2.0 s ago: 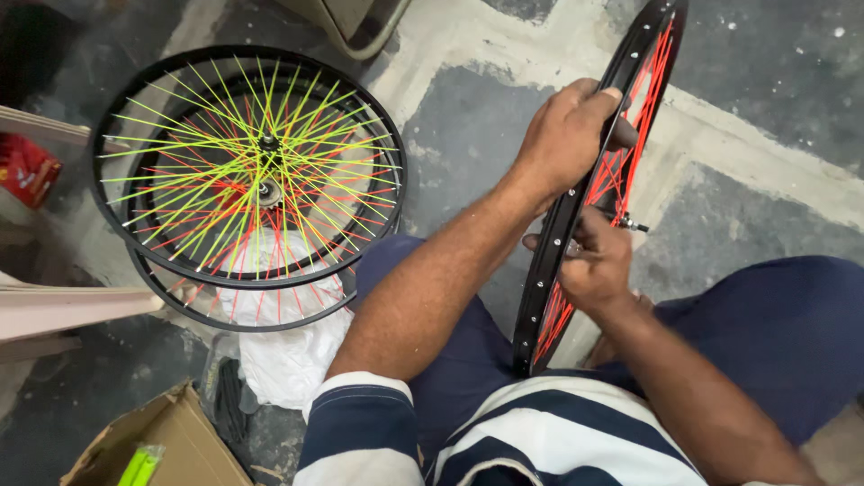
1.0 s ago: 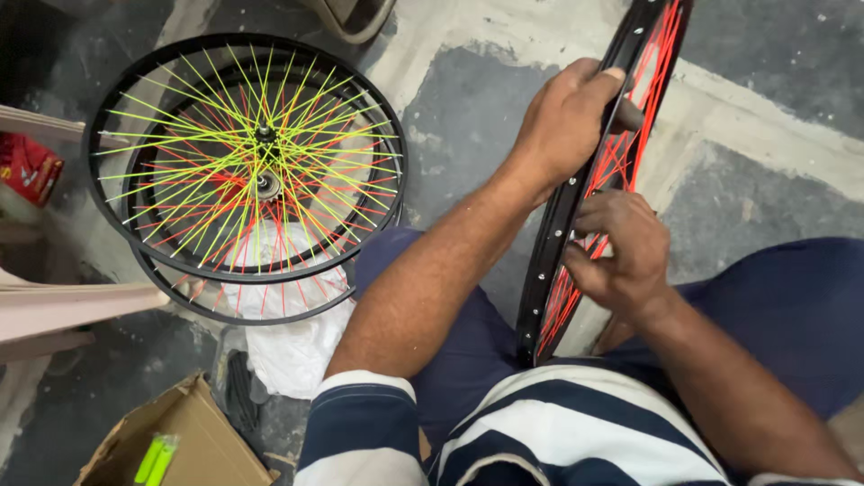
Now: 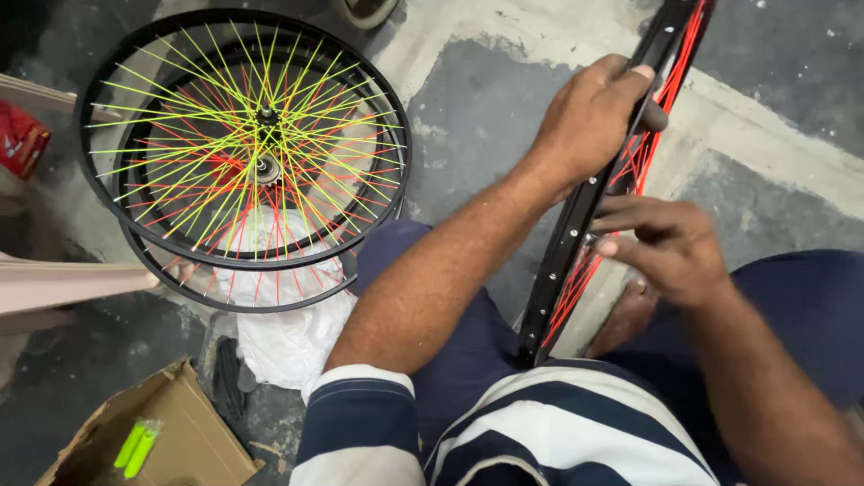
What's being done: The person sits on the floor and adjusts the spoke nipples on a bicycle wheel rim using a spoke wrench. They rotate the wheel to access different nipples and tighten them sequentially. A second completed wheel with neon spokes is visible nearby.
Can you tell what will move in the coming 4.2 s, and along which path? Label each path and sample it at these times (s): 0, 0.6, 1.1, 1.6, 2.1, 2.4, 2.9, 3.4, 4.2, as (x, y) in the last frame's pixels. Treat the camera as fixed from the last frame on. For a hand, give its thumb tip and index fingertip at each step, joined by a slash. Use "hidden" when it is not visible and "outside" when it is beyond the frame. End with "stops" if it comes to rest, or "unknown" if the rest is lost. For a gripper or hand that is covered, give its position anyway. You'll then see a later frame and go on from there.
small metal spoke wrench: (591, 242) (589, 237) (595, 228) (583, 229) (592, 202) (586, 228) (588, 220) stops
left hand: (647, 70)/(652, 90) (643, 68)/(648, 96) (647, 61)/(644, 91) (645, 21)/(666, 12) (625, 69)/(640, 82) (627, 69)/(641, 83) (623, 66)/(636, 77) (626, 61)/(639, 76) (620, 65)/(634, 80)
right hand: (601, 253)/(596, 223) (577, 237)/(566, 212) (583, 230)/(595, 204) (593, 233)/(588, 219) (601, 209)/(591, 200) (560, 234)/(565, 199) (571, 235)/(576, 195) (556, 233)/(560, 197) (580, 253)/(580, 210)

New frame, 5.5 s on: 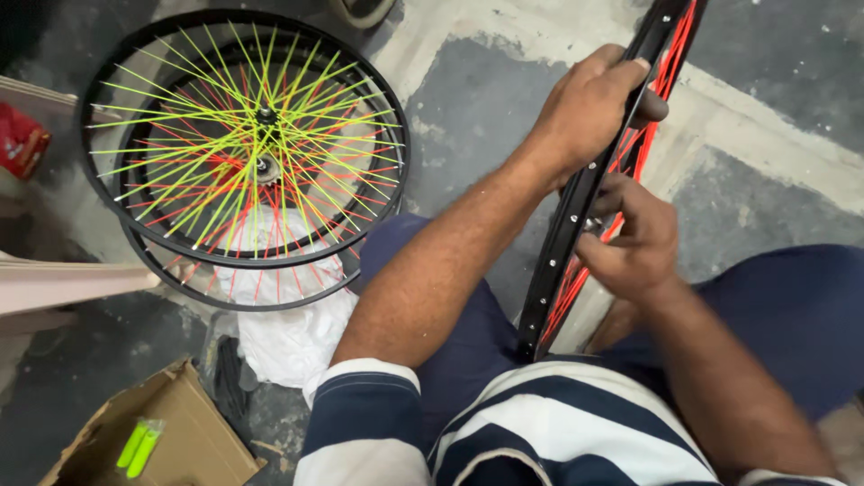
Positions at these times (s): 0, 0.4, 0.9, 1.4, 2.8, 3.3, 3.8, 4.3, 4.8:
left hand: (636, 66)/(646, 79) (639, 63)/(652, 77) (629, 73)/(637, 93) (631, 75)/(640, 90) (637, 69)/(644, 85) (639, 73)/(639, 102) (634, 68)/(642, 93) (645, 76)/(642, 98) (632, 72)/(629, 83)
right hand: (579, 238)/(587, 202) (549, 232)/(552, 202) (593, 254)/(598, 229) (588, 243)/(568, 217) (599, 239)/(598, 210) (580, 245)/(568, 213) (579, 244)/(573, 213) (590, 235)/(576, 203) (567, 236)/(564, 214)

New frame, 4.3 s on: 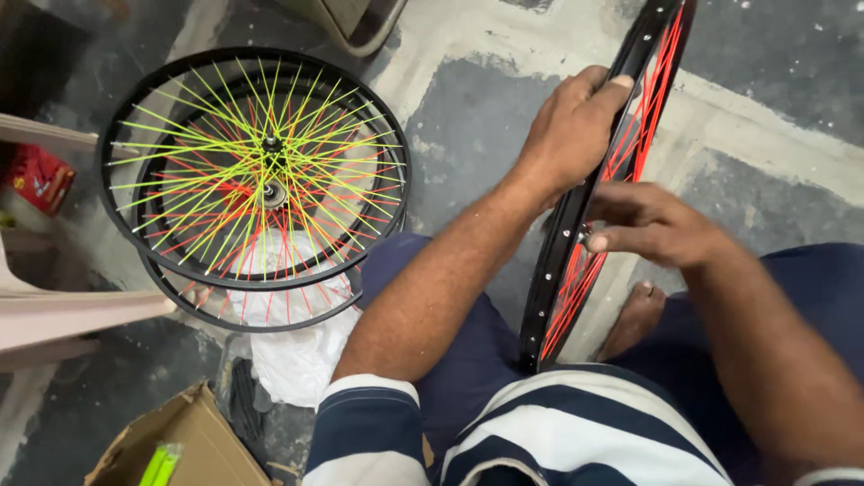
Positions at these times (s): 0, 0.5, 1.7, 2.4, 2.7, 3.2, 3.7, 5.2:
black bicycle wheel with red spokes: (607, 181) (606, 176) (598, 171) (601, 167) (599, 165) (601, 166) (603, 169) (606, 171)
left hand: (623, 78)/(624, 99) (610, 75)/(611, 85) (616, 67)/(634, 84) (616, 66)/(623, 94) (614, 69)/(618, 98) (620, 64)/(625, 94) (622, 71)/(624, 100) (615, 73)/(619, 103)
right hand: (582, 237)/(566, 206) (560, 239)/(555, 217) (583, 252)/(585, 229) (577, 251)/(574, 219) (577, 249)/(581, 229) (553, 251)/(568, 224) (575, 261)/(583, 239) (564, 238)/(570, 221)

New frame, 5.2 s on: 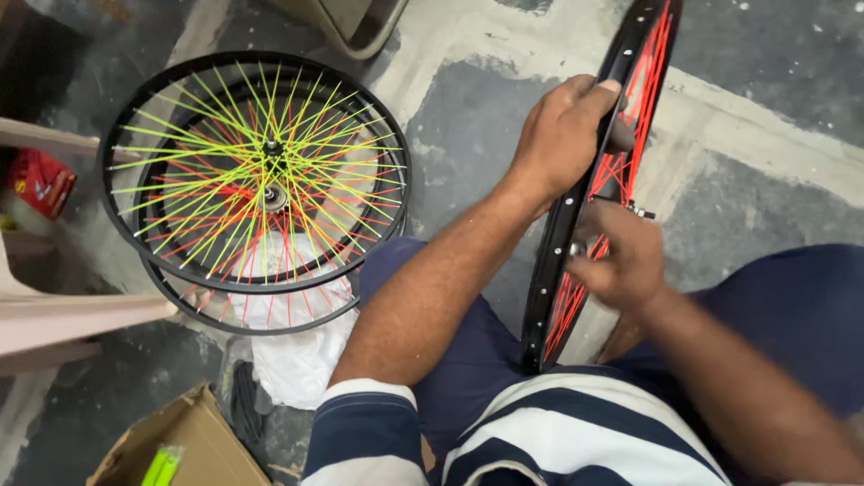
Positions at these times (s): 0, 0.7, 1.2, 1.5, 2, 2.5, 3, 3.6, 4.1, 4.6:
small metal spoke wrench: (576, 250) (574, 254) (573, 259) (578, 255) (581, 253) (576, 257) (578, 250) (576, 251) (568, 274) (576, 243)
left hand: (610, 83)/(615, 113) (608, 86)/(619, 111) (607, 84)/(615, 111) (615, 82)/(622, 112) (618, 86)/(625, 113) (614, 80)/(620, 109) (616, 78)/(626, 105) (619, 76)/(625, 101) (614, 44)/(620, 32) (610, 65)/(619, 51)
right hand: (560, 248)/(566, 230) (562, 270)/(548, 244) (584, 273)/(580, 248) (571, 269)/(574, 239) (546, 261)/(538, 230) (570, 274)/(582, 251) (575, 262)/(580, 234) (575, 261)/(559, 224) (580, 280)/(569, 263) (590, 242)/(579, 229)

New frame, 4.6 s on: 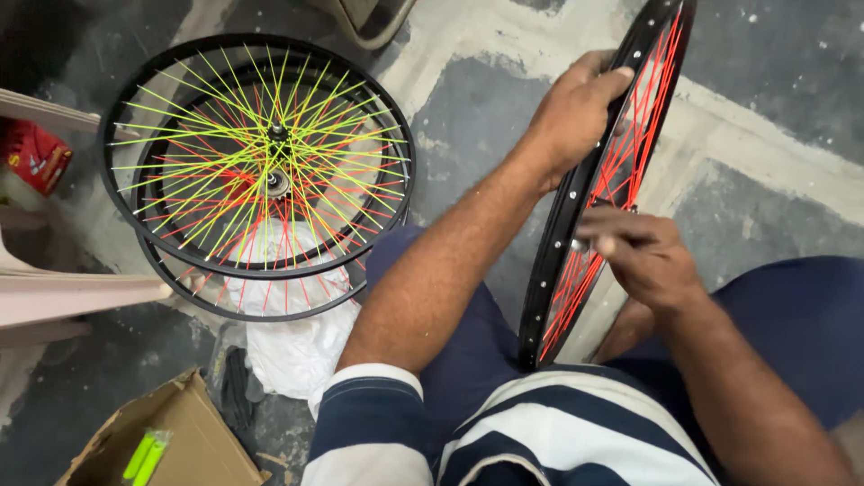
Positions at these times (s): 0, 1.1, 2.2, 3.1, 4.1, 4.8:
left hand: (627, 71)/(636, 59) (609, 46)/(635, 79) (632, 45)/(648, 69) (635, 49)/(650, 65) (645, 48)/(643, 64) (649, 47)/(640, 65)
right hand: (595, 244)/(584, 232) (580, 267)/(576, 239) (561, 253)/(567, 228) (582, 275)/(562, 238) (565, 257)/(574, 237) (563, 243)/(566, 213)

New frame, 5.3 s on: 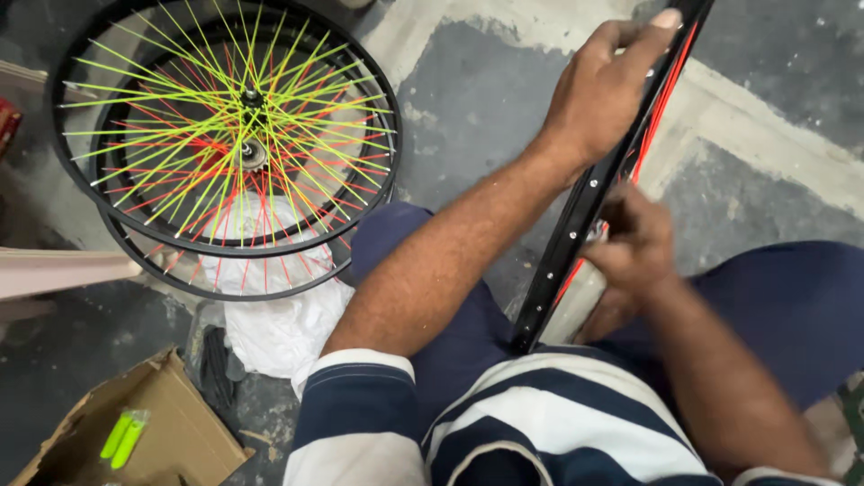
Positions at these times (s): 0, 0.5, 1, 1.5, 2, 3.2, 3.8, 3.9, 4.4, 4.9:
small metal spoke wrench: (598, 232) (597, 240) (582, 240) (591, 207) (580, 237) (583, 228) (593, 231) (591, 234) (594, 230) (592, 224)
left hand: (669, 20)/(650, 36) (670, 28)/(652, 45) (648, 21)/(658, 17) (641, 31)/(653, 75) (618, 17)/(641, 92) (639, 10)/(655, 20) outside/(657, 91) (655, 3)/(652, 91) (656, 8)/(658, 90) outside/(659, 70)
right hand: (565, 246)/(577, 213) (558, 227)/(582, 214) (592, 254)/(589, 235) (600, 201)/(585, 207) (576, 245)/(568, 213) (574, 243)/(564, 202) (558, 241)/(555, 211) (590, 242)/(561, 215) (600, 240)/(592, 204) (571, 239)/(559, 206)

